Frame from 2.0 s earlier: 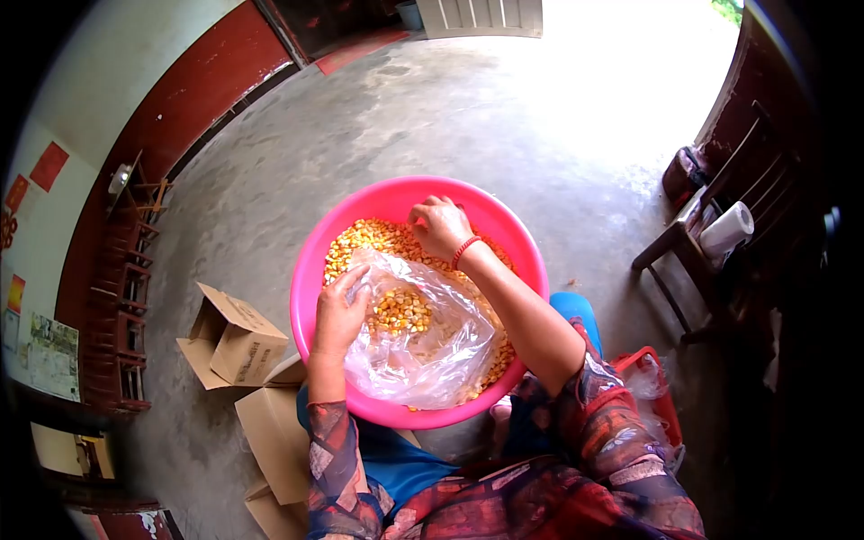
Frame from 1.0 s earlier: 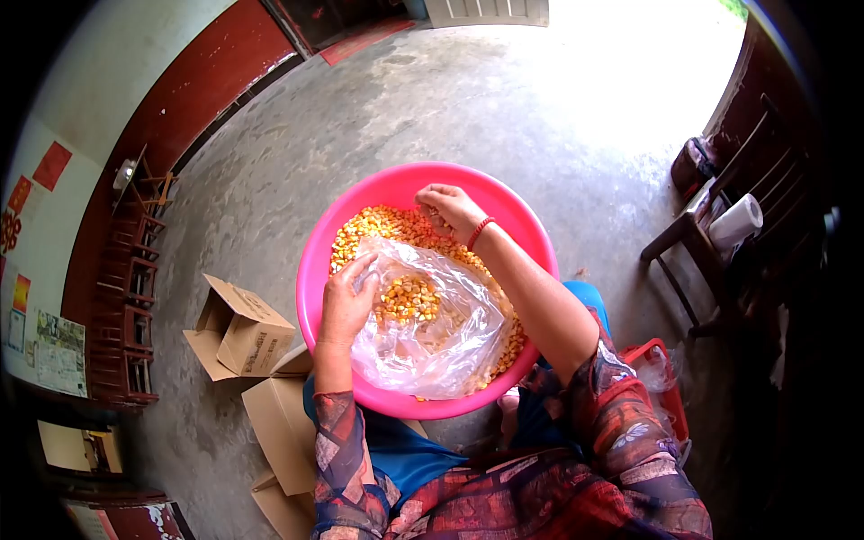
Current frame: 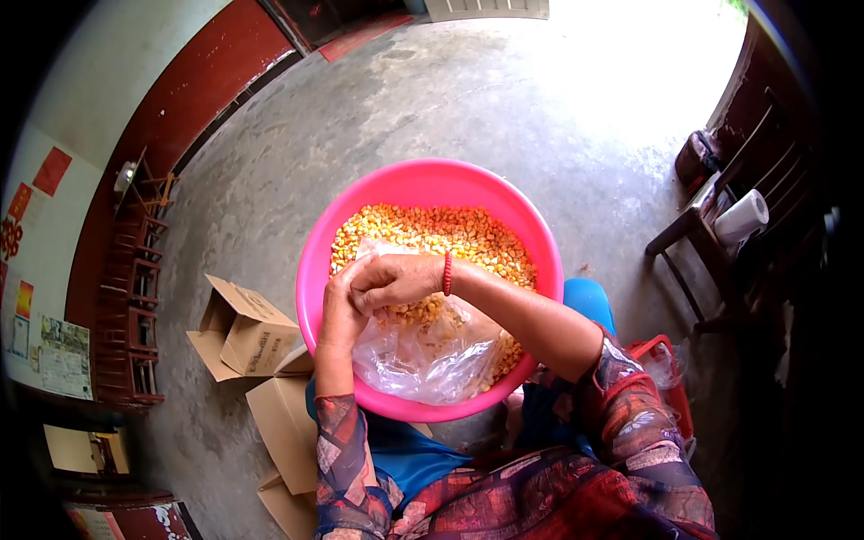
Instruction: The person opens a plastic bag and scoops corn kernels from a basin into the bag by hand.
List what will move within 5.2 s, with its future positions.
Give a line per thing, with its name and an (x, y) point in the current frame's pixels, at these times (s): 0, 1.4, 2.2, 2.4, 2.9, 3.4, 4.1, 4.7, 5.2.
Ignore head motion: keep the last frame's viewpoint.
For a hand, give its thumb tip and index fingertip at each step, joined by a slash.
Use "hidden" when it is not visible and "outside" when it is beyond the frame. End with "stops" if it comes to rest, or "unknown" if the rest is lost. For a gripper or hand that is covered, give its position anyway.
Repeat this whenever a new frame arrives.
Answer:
clear plastic bag with corn kernels: (423, 340) (424, 321) (424, 328) (424, 342) (423, 342) (426, 320) (424, 322) (426, 324) (424, 344)
right hand: (361, 308)/(374, 313) (409, 228)/(415, 224) (363, 233)/(364, 249) (354, 287)/(357, 292) (374, 308)/(374, 310) (425, 198)/(425, 199) (405, 207)/(407, 206) (384, 202)/(382, 220) (357, 302)/(357, 304)

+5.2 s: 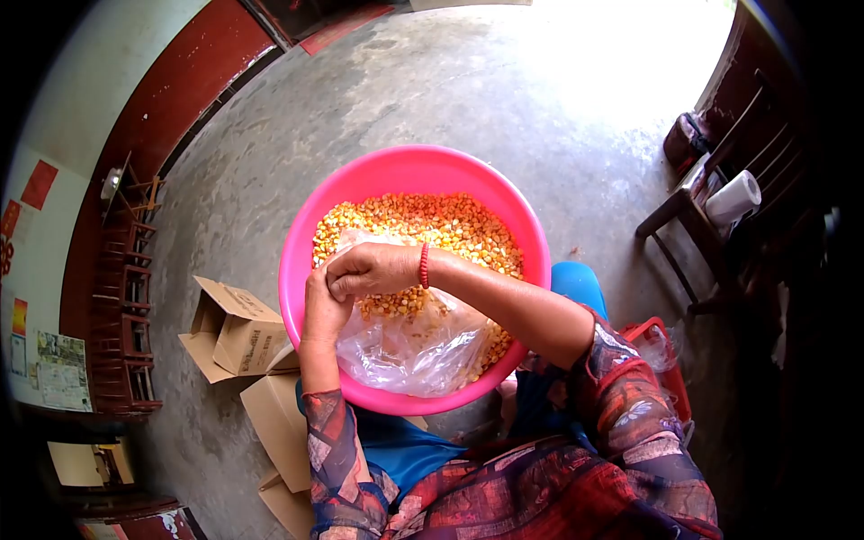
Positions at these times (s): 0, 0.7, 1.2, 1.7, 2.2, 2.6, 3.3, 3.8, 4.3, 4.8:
clear plastic bag with corn kernels: (410, 335) (410, 327) (411, 310) (409, 310) (412, 310) (411, 311) (409, 326) (408, 329) (410, 313) (389, 303)
left hand: (352, 275)/(353, 262) (351, 277)/(354, 248) (355, 274)/(354, 249) (357, 273)/(356, 251) (358, 273)/(358, 252) (359, 274)/(358, 251) (361, 272)/(358, 253) (358, 272)/(358, 262) (352, 274)/(354, 247) (321, 268)/(281, 241)
right hand: (338, 295)/(339, 298) (346, 300)/(349, 302) (377, 196)/(375, 195) (406, 213)/(396, 199) (400, 216)/(405, 215) (401, 205)/(402, 203) (334, 225)/(339, 245) (334, 257)/(343, 271) (376, 245)/(381, 236) (392, 273)/(378, 207)

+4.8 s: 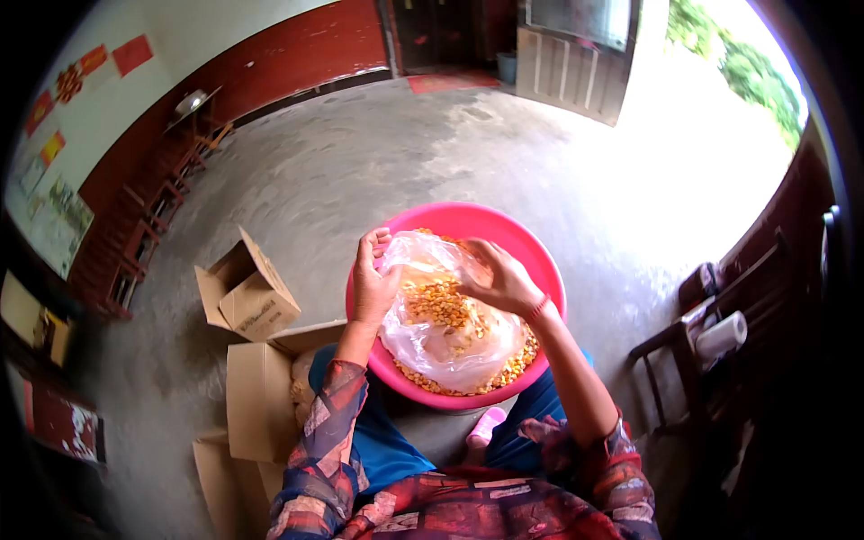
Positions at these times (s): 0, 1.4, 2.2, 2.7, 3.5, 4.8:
clear plastic bag with corn kernels: (445, 310) (453, 332) (439, 316) (450, 317) (452, 316) (458, 319)
left hand: (402, 264)/(384, 228) (426, 317)/(424, 308) (429, 300)/(433, 256) (414, 287)/(423, 262) (447, 319)/(439, 284) (451, 314)/(444, 286)
right hand: (461, 288)/(469, 239) (492, 332)/(465, 282) (453, 318)/(431, 283) (456, 310)/(428, 273) (459, 278)/(448, 257) (481, 217)/(473, 226)

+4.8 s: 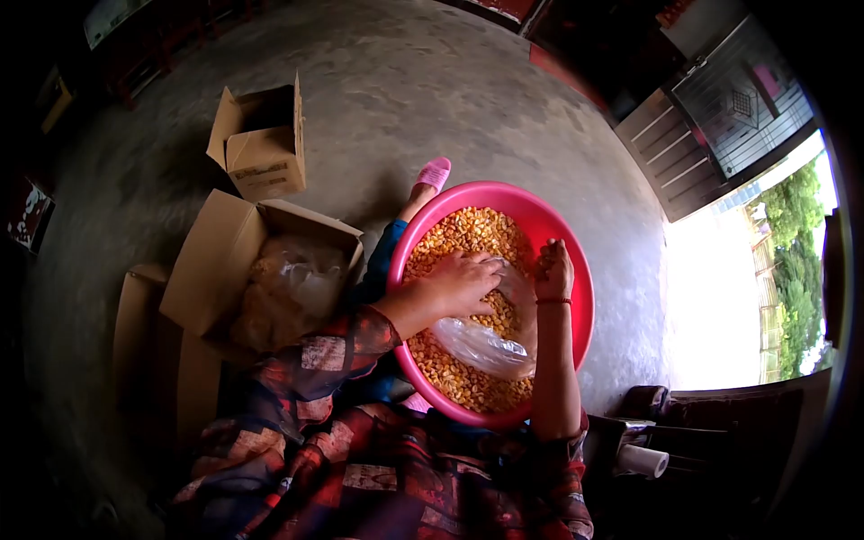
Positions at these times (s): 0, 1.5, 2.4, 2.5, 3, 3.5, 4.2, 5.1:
right hand: (563, 238)/(551, 240) (513, 227)/(519, 222) (560, 243)/(550, 247) (560, 243)/(550, 248) (574, 236)/(563, 241) (514, 264)/(510, 284) (517, 240)/(522, 236) (557, 233)/(548, 242)

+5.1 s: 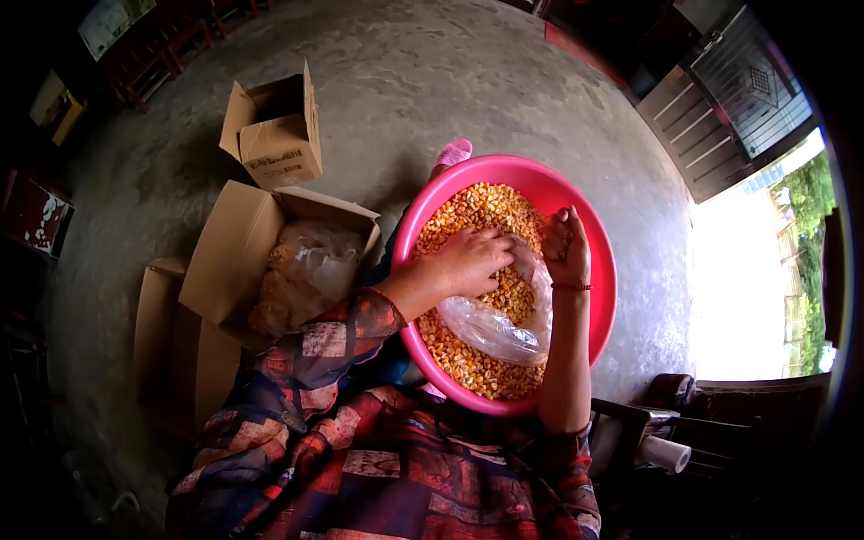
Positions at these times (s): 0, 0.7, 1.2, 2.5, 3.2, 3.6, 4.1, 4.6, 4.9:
clear plastic bag with corn kernels: (499, 308) (497, 312) (496, 309) (498, 298) (501, 300) (508, 300) (512, 296) (507, 297) (506, 305)
left hand: (489, 284)/(506, 262) (502, 278)/(511, 261) (488, 281)/(510, 258) (500, 248)/(511, 226) (497, 246)/(498, 234) (498, 243)/(504, 234) (491, 241)/(507, 238) (495, 236)/(522, 220) (521, 250)/(523, 230)
right hand: (575, 208)/(564, 218) (535, 238)/(525, 256) (525, 222)/(526, 212) (594, 208)/(582, 231) (559, 227)/(545, 236) (546, 265)/(543, 256) (567, 229)/(560, 238) (539, 243)/(533, 235) (537, 251)/(530, 251)

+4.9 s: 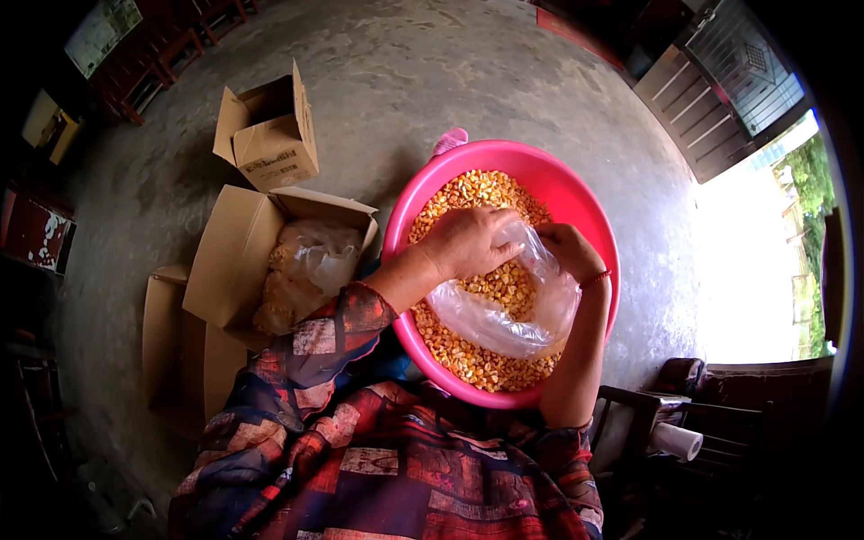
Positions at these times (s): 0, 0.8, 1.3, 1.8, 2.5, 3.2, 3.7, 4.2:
clear plastic bag with corn kernels: (505, 294) (494, 300) (492, 298) (487, 301) (488, 299) stops
left hand: (516, 237)/(517, 217) (510, 254)/(494, 248) (508, 247)/(491, 244) (494, 234)/(484, 232) (500, 237)/(490, 235) (507, 253)/(499, 248) stops
right hand: (536, 238)/(528, 238) (525, 216)/(525, 194) (548, 203)/(547, 203) (528, 204)/(518, 223) (542, 199)/(539, 227) (518, 218)/(521, 205) (559, 202)/(554, 193) (579, 192)/(569, 198)

